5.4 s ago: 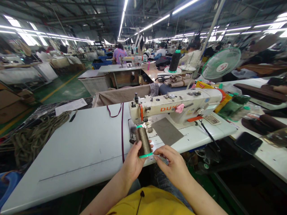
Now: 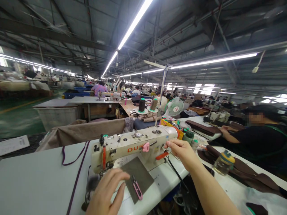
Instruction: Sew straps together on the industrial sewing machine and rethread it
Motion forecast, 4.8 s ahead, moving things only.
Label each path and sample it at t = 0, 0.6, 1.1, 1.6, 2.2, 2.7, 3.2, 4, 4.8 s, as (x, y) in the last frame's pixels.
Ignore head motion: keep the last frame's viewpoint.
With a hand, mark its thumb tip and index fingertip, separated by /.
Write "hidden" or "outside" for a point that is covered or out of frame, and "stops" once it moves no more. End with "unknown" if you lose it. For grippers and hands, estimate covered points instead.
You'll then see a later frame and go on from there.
left hand: (128, 179)/(133, 174) (165, 143)/(160, 144) (166, 149)/(161, 149) (169, 151)/(164, 149) (168, 149)/(162, 147) (166, 143)/(161, 145) (167, 142)/(161, 143) (151, 123)/(154, 127) (156, 115)/(153, 117)
right hand: (166, 141)/(164, 148) (157, 148)/(155, 149) (167, 142)/(163, 142) (163, 135)/(160, 135) (165, 132)/(162, 132) (164, 143)/(161, 143) (160, 144)/(157, 146) (156, 121)/(156, 123) (156, 118)/(157, 115)

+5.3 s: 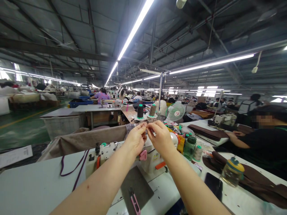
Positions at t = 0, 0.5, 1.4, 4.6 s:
left hand: (149, 124)/(146, 124) (153, 132)/(152, 134) (154, 149)/(151, 154) outside
right hand: (149, 128)/(146, 130) (155, 131)/(154, 133) (156, 124)/(158, 124) (143, 188)/(140, 191)

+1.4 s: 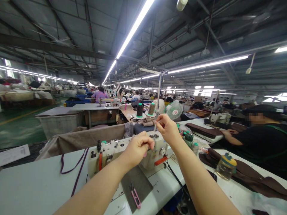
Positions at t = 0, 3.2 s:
left hand: (155, 144)/(152, 150) outside
right hand: (156, 122)/(158, 122) (144, 182)/(141, 184)

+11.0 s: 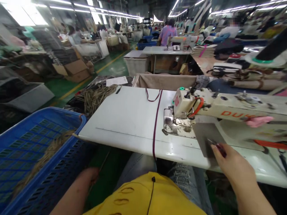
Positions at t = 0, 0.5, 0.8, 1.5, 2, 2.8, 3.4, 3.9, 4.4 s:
long maroon strap: (155, 127) (155, 127) (155, 127) (162, 132) (168, 134) (172, 133) (169, 133) (172, 132) (167, 134)

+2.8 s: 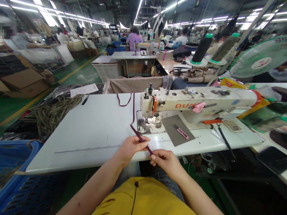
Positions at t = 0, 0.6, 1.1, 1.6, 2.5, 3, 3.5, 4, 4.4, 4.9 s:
long maroon strap: (137, 133) (134, 134) (137, 133) (137, 136) (142, 124) (146, 124) stops
left hand: (148, 141)/(148, 138) (141, 133)/(139, 132) (145, 133)/(144, 133) (147, 140)/(145, 123) (140, 121)/(142, 120) (144, 118)/(143, 118) stops
right hand: (150, 156)/(150, 159) (157, 157)/(157, 158) (153, 162)/(150, 152) (154, 151)/(148, 148) (146, 137)/(141, 133) (148, 135)/(144, 129) (148, 136)/(145, 132) (150, 134)/(145, 130) (151, 135)/(147, 134) (150, 134)/(147, 130)

